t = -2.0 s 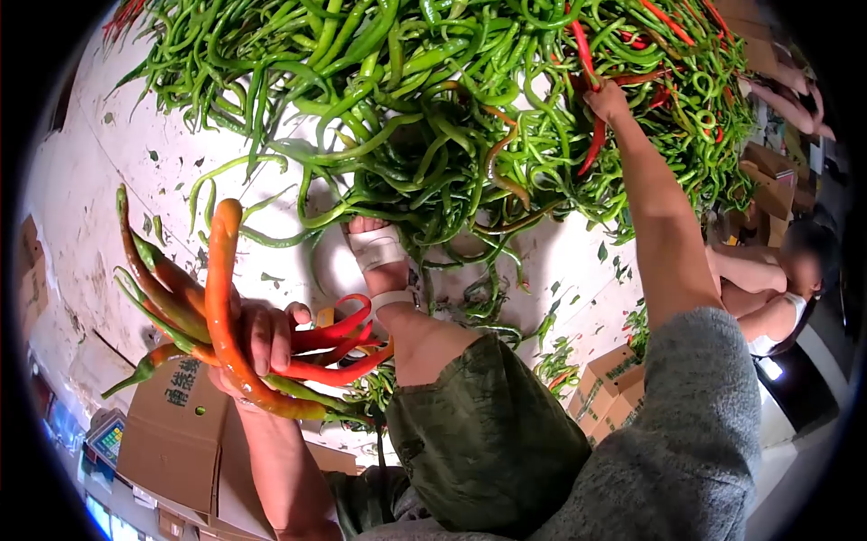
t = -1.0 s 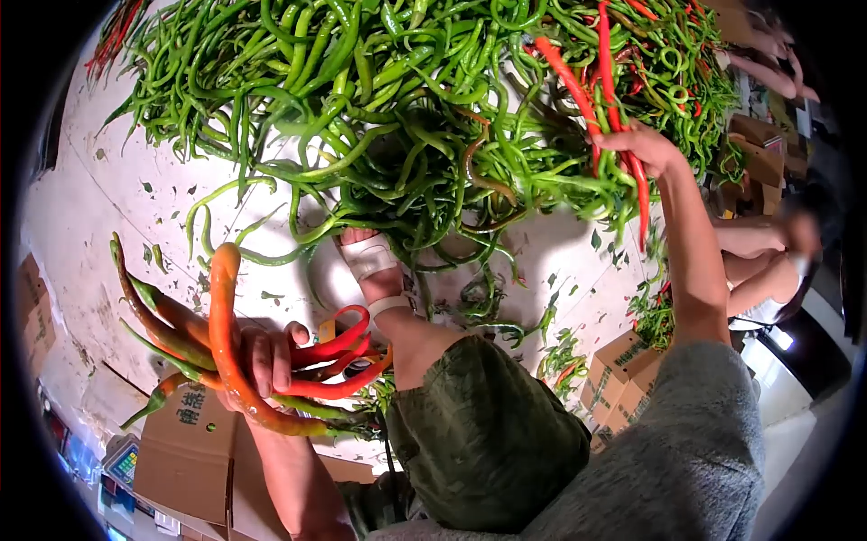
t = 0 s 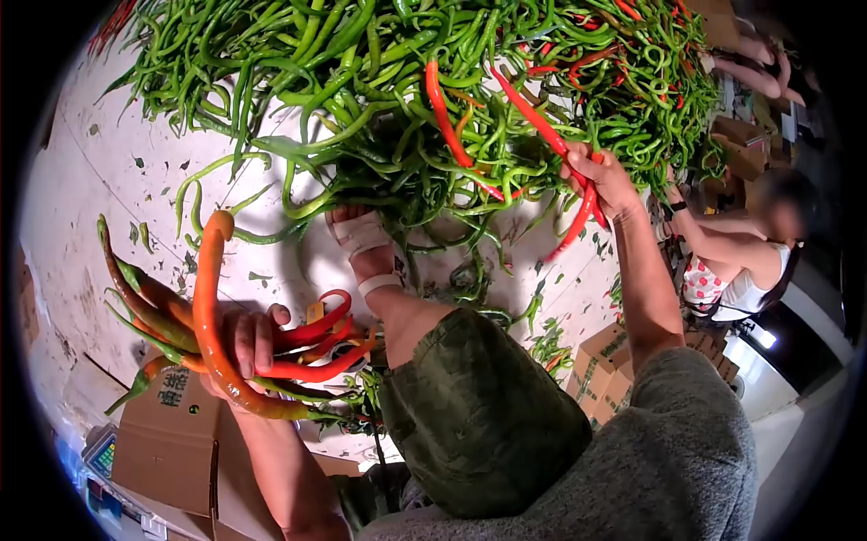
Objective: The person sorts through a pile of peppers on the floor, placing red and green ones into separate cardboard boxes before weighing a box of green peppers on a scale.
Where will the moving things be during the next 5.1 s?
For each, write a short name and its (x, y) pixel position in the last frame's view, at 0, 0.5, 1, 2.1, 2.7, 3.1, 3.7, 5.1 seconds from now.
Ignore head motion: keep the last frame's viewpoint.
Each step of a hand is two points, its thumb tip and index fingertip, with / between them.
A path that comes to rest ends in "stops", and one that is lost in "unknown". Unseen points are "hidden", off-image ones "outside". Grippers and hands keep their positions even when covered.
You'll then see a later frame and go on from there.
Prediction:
bunch of orange, red and green peppers: (224, 349) (222, 347) (213, 345) (263, 308) (254, 324) (269, 293) (350, 232) outside
bunch of long red peppers: (572, 162) (535, 91) (587, 99) (490, 141) (472, 150) (573, 143) (593, 157) outside
left hand: (210, 370)/(214, 340) (199, 362)/(212, 313) (205, 367)/(215, 301) (250, 309)/(250, 265) (241, 337)/(241, 287) (276, 302)/(265, 268) (364, 259)/(346, 223) outside
right hand: (571, 158)/(560, 153) (520, 89)/(528, 85) (564, 91)/(567, 84) (459, 137)/(468, 137) (454, 164)/(465, 152) (546, 128)/(554, 107) (644, 129)/(612, 107) unknown

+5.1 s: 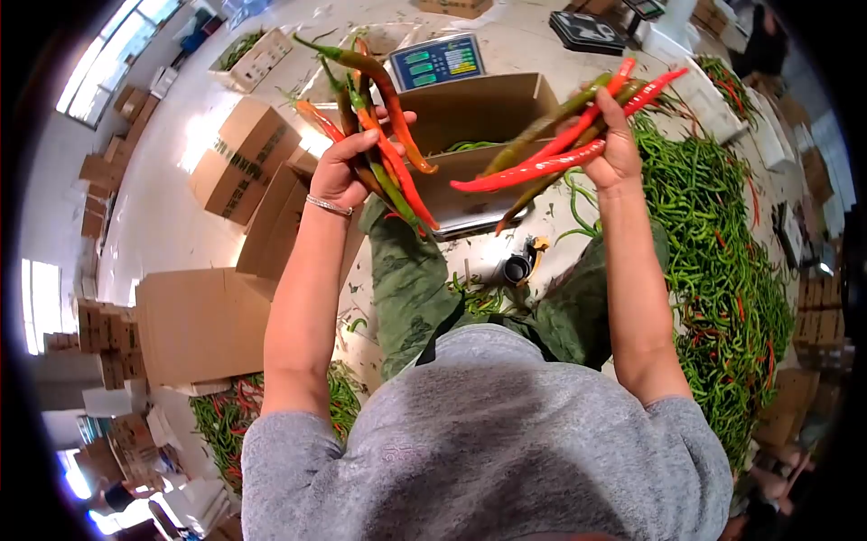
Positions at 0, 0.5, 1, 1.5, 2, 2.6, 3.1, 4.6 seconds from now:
bunch of orange, red and green peppers: (373, 138) (303, 199) (300, 225) (263, 221) (285, 233) hidden hidden hidden
bunch of long red peppers: (569, 142) (353, 182) (325, 229) (273, 223) (288, 228) hidden hidden hidden
left hand: (371, 136)/(385, 111) (308, 188)/(311, 174) (298, 228)/(290, 207) (256, 218)/(246, 200) (266, 240)/(259, 238) (316, 261)/(316, 258) (323, 265)/(323, 262) (299, 296)/(301, 297)
right hand: (600, 93)/(588, 89) (321, 146)/(314, 154) (307, 191)/(300, 202) (260, 189)/(255, 209) (440, 105)/(431, 108) (552, 136)/(533, 132) (647, 161)/(630, 145) (644, 177)/(627, 161)

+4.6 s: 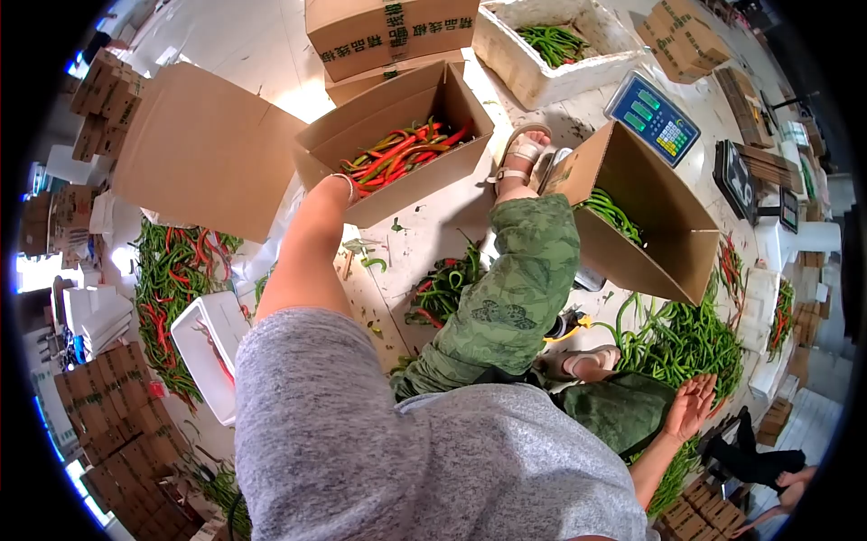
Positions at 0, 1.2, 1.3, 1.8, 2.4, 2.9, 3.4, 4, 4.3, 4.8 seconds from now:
single long red pepper: hidden hidden hidden hidden (397, 117) (421, 144) hidden hidden hidden hidden
left hand: (346, 208)/(346, 207) (321, 142)/(323, 140) (355, 142)/(352, 136) (468, 144)/(468, 141) (334, 137)/(331, 132) (409, 175)/(400, 166) (505, 130)/(503, 106) (637, 352)/(639, 346) (649, 349)/(645, 344) (633, 350)/(630, 350)
right hand: (713, 396)/(714, 374) (713, 396)/(716, 373) (715, 394)/(716, 371) (716, 383)/(716, 359) (716, 390)/(718, 364) (713, 408)/(719, 380) (668, 474)/(671, 468) (614, 429)/(618, 435) (622, 415)/(624, 422) (622, 400)/(646, 403)

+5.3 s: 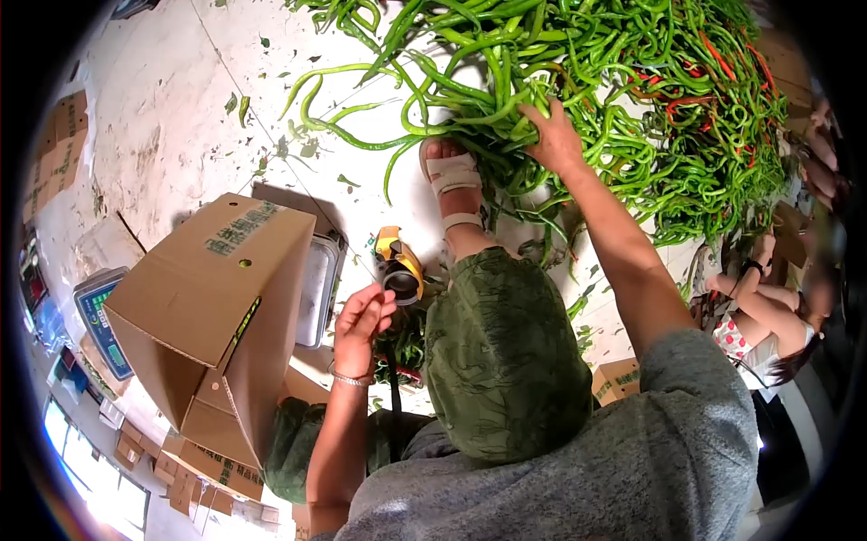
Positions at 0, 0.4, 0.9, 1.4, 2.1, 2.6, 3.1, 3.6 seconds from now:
handful of curly green peppers: (531, 122) (531, 108) (654, 136) hidden hidden (117, 396) (105, 427) (125, 360)
left hand: (374, 304)/(378, 288) (365, 350)/(367, 330) (332, 442)/(330, 418) (364, 445)/(352, 420) (355, 456)/(344, 433) (338, 483)/(329, 464) (196, 509)/(192, 503) (196, 499)/(190, 490)
right hand: (530, 148)/(520, 106) (538, 139)/(529, 106) (685, 177)/(680, 126) unknown

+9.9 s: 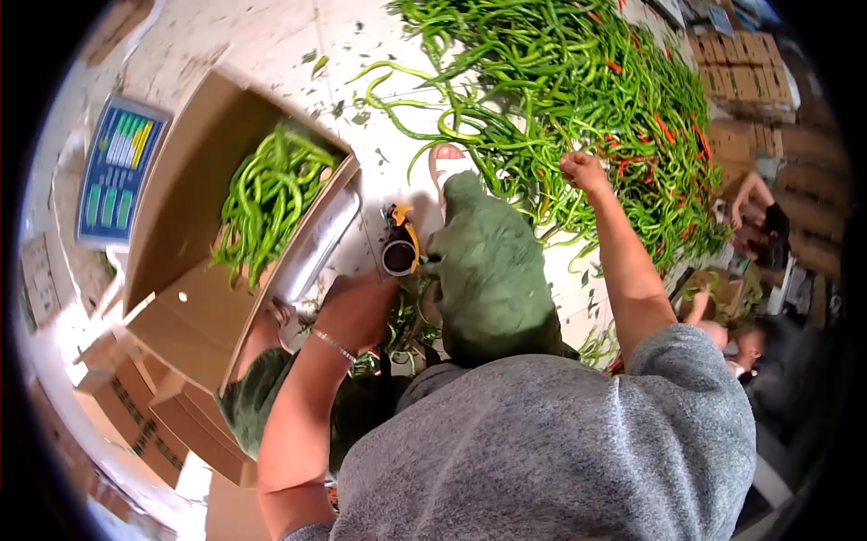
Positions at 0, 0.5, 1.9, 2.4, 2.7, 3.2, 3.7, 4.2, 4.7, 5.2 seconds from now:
handful of long green peppers: hidden (524, 92) (475, 134) (445, 148) (444, 146) (439, 147) (479, 122) (647, 56) hidden hidden
left hand: (382, 302)/(386, 297) (410, 234)/(412, 226) (433, 189)/(435, 186) (401, 268)/(403, 256) (387, 281)/(390, 267) (404, 255)/(406, 244) (414, 268)/(414, 249) (403, 324)/(403, 301) (383, 369)/(386, 329) (112, 491)/(78, 456)
right hand: (561, 154)/(561, 155) (519, 98)/(519, 109) (503, 156)/(488, 128) (477, 166)/(447, 145) (478, 167)/(443, 141) (471, 163)/(446, 140) (497, 139)/(481, 119) (652, 95)/(641, 46) unknown

